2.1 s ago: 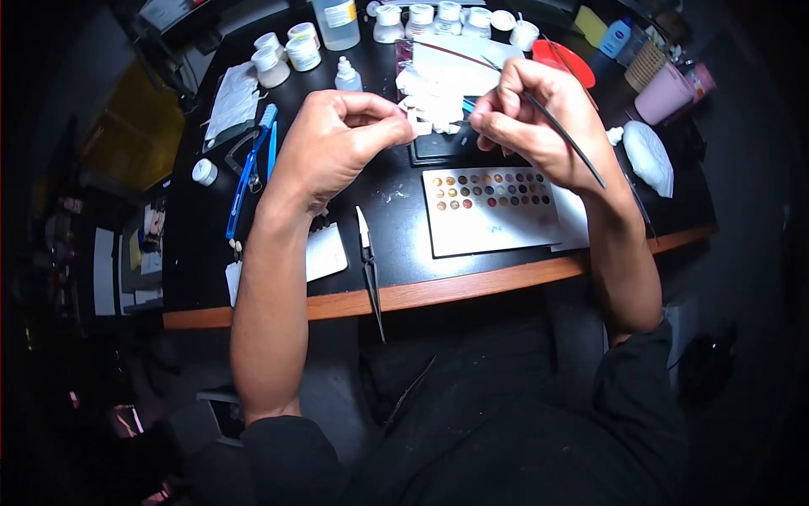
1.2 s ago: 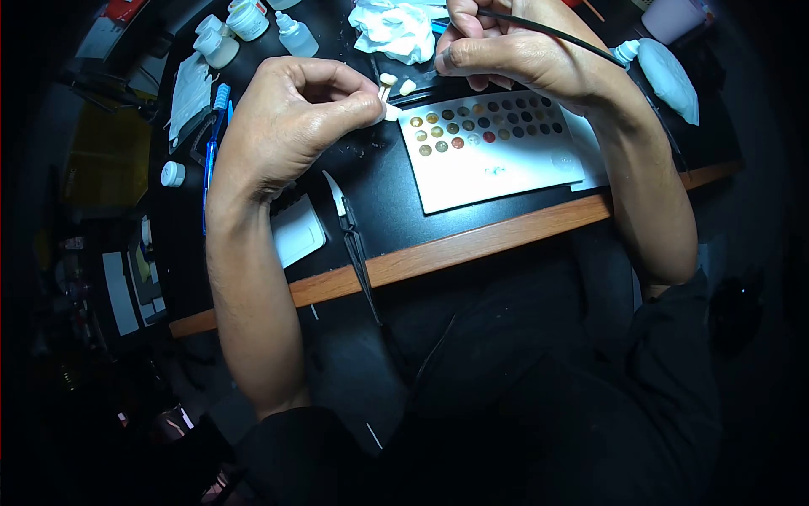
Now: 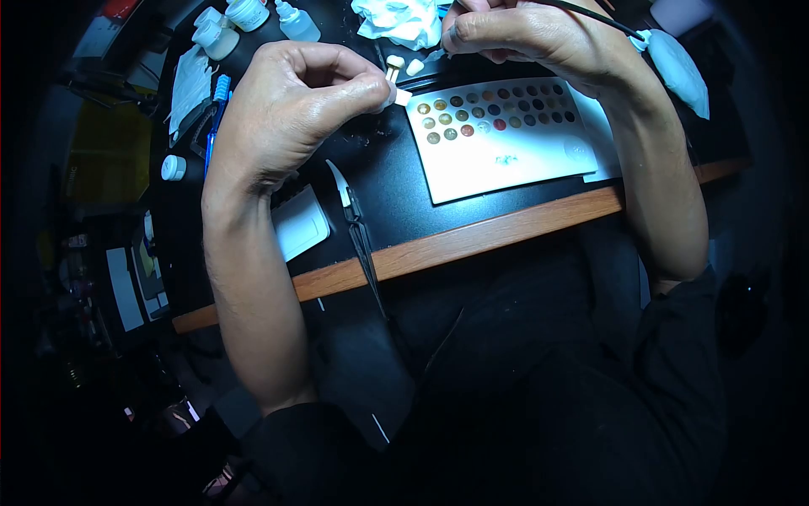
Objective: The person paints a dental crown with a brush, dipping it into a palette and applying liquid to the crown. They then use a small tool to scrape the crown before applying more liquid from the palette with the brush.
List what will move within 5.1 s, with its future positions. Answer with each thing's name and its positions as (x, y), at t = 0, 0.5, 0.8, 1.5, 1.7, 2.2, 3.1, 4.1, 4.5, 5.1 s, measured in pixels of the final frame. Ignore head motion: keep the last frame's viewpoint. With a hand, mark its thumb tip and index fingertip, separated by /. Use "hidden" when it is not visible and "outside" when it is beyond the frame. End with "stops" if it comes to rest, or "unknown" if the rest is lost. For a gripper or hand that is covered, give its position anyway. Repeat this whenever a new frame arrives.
dental crown on white peg stand: (393, 75) (394, 75) (376, 46) (326, 24) (330, 27) (330, 29) (314, 21) (290, 18) stops
thin black paintbrush: (575, 9) (581, 9) outside hidden hidden hidden outside hidden hidden hidden
tooth shade tab with metal handle: (429, 58) (429, 59) (429, 31) outside outside (352, 2) (370, 37) (377, 138) stops
left hand: (375, 92)/(376, 87) (381, 95)/(378, 86) (368, 65)/(367, 56) (329, 40)/(320, 35) (332, 43)/(321, 38) (334, 45)/(320, 40) (320, 35)/(309, 31) (300, 27)/(287, 32) (292, 29)/(286, 32) (291, 27)/(285, 30)
right hand: (454, 30)/(447, 44) (451, 33)/(446, 35) (467, 3)/outside outside outside outside (365, 8)/outside unknown

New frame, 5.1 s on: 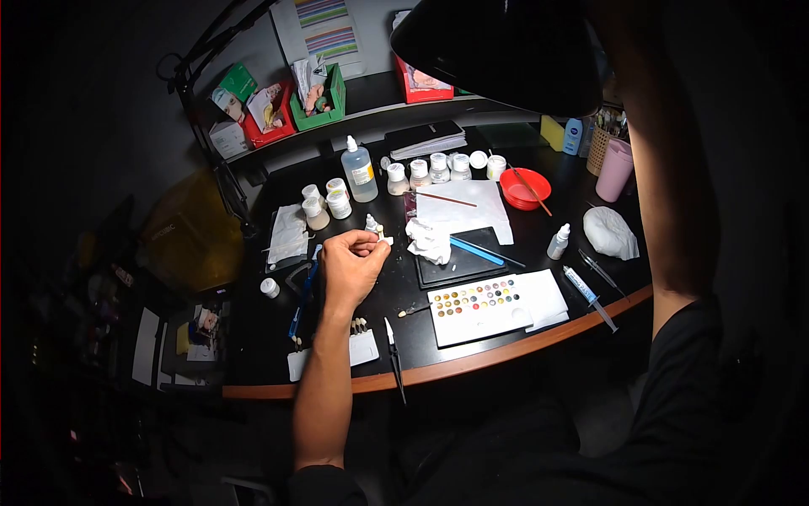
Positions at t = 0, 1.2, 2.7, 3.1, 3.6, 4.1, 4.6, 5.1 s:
dental crown on white peg stand: (380, 235) (368, 230) (400, 257) (408, 263) (404, 258) (409, 266) stops
tooth shade tab with metal handle: (413, 310) (413, 310) (437, 257) (428, 261) stops
left hand: (384, 243)/(379, 242) (370, 235)/(364, 234) (399, 264)/(393, 259) (404, 272)/(400, 265) (404, 269)/(396, 261) (405, 277)/(401, 269) stops

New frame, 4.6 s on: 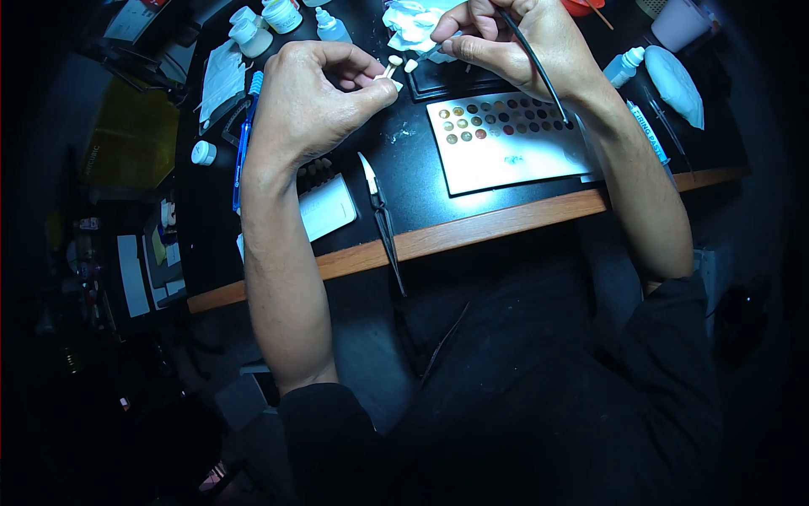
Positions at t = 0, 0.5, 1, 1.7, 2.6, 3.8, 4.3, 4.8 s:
dental crown on white peg stand: (392, 70) (392, 68) (356, 37) (369, 18) (391, 30) stops
thin black paintbrush: (531, 54) (529, 53) (480, 109) (577, 58) (593, 87) (657, 174) (651, 181) (649, 180)
tooth shade tab with metal handle: (425, 57) (427, 58) (412, 128) (409, 143) stops
left hand: (388, 86)/(376, 75) (388, 86)/(374, 74) (373, 55)/(347, 50) (385, 40)/(370, 33) (415, 53)/(389, 49) (396, 59)/(383, 53) stops
right hand: (444, 39)/(420, 10) (450, 41)/(427, 7) (450, 116)/(451, 109) (548, 10)/outside (555, 59)/(522, 36) (633, 153)/(625, 153) (616, 160)/(613, 163) (615, 159)/(612, 163)

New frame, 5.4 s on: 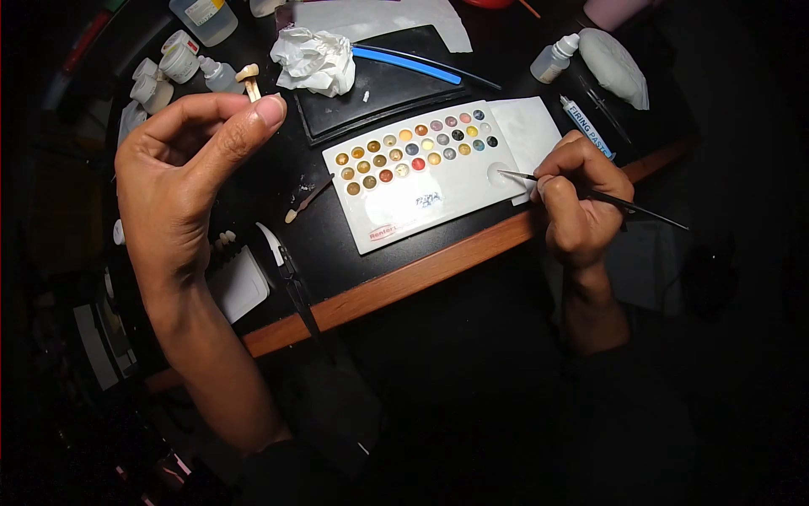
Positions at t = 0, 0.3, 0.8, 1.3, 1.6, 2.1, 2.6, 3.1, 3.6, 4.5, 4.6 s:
dental crown on white peg stand: (250, 82) (251, 83) (252, 83) (253, 84) (252, 85) (250, 84) (252, 84) (250, 84) (252, 85) (277, 95) (276, 96)
thin black paintbrush: (594, 195) (594, 195) (540, 221) (539, 220) (538, 221) (577, 221) (592, 202) (592, 201) (592, 200) (433, 175) (413, 178)
left hand: (264, 117)/(255, 108) (265, 116)/(255, 110) (269, 116)/(255, 110) (269, 120)/(258, 111) (276, 114)/(256, 107) (274, 110)/(256, 108) (268, 118)/(251, 108) (263, 121)/(254, 112) (263, 117)/(252, 111) (303, 133)/(283, 120) (301, 133)/(280, 119)
right hand: (551, 176)/(547, 181) (555, 177)/(549, 181) (487, 215)/(483, 206) (487, 215)/(484, 204) (484, 214)/(481, 205) (538, 206)/(532, 200) (553, 184)/(546, 185) (552, 184)/(546, 188) (553, 181)/(545, 185) (376, 139)/(388, 109) (358, 141)/(367, 114)

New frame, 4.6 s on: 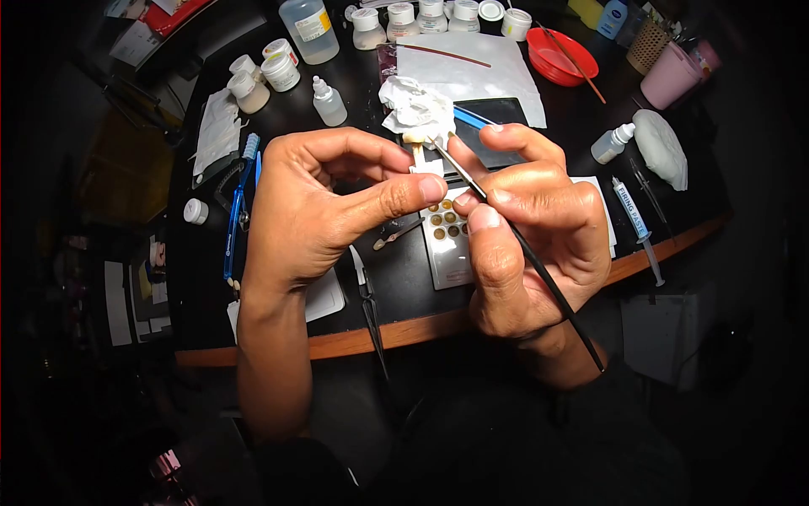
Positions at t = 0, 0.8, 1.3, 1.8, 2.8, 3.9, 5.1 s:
dental crown on white peg stand: (417, 151) (421, 157) (422, 157) (424, 160) (423, 161) (419, 167) (416, 171)
thin black paintbrush: (522, 244) (512, 246) (514, 247) (518, 254) (516, 264) (509, 283) (511, 290)
left hand: (436, 187)/(414, 168) (446, 195)/(417, 175) (445, 194)/(419, 175) (444, 199)/(422, 178) (432, 207)/(415, 179) (436, 215)/(420, 175) (434, 218)/(419, 169)
right hand: (487, 209)/(505, 197) (480, 211)/(493, 213) (481, 209)/(490, 213) (472, 216)/(490, 218) (469, 225)/(488, 223) (465, 233)/(478, 238) (470, 243)/(483, 247)

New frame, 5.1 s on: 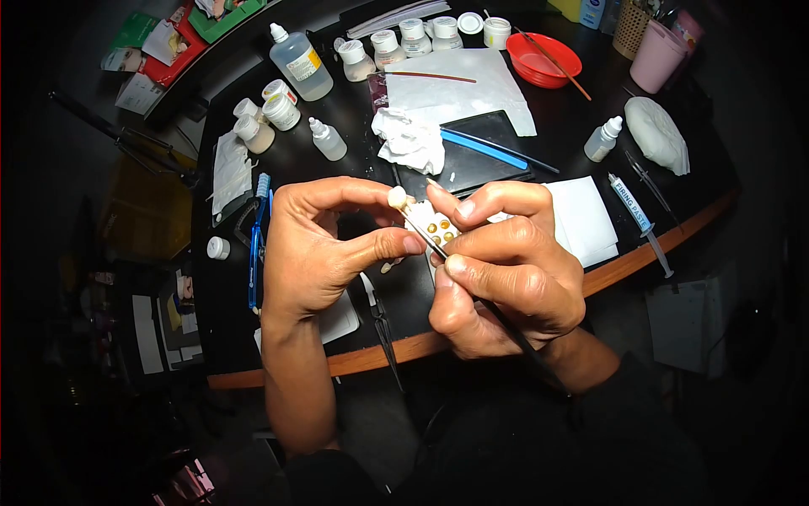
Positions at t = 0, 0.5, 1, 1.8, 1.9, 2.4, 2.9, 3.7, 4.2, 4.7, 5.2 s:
thin black paintbrush: (488, 304) (487, 303) (490, 298) (488, 286) (489, 286) (489, 289) (486, 289) (490, 297) stops
left hand: (419, 244)/(403, 201) (420, 245)/(404, 202) (422, 240)/(405, 203) (422, 234)/(406, 213) (425, 234)/(405, 212) (421, 241)/(399, 217) (419, 243)/(397, 219) (416, 244)/(403, 210) stops
right hand: (449, 264)/(455, 268) (449, 262)/(455, 266) (454, 255)/(460, 259) (445, 247)/(458, 249) (447, 248)/(460, 250) (448, 254)/(460, 257) (445, 252)/(453, 254) (451, 263)/(461, 262) stops

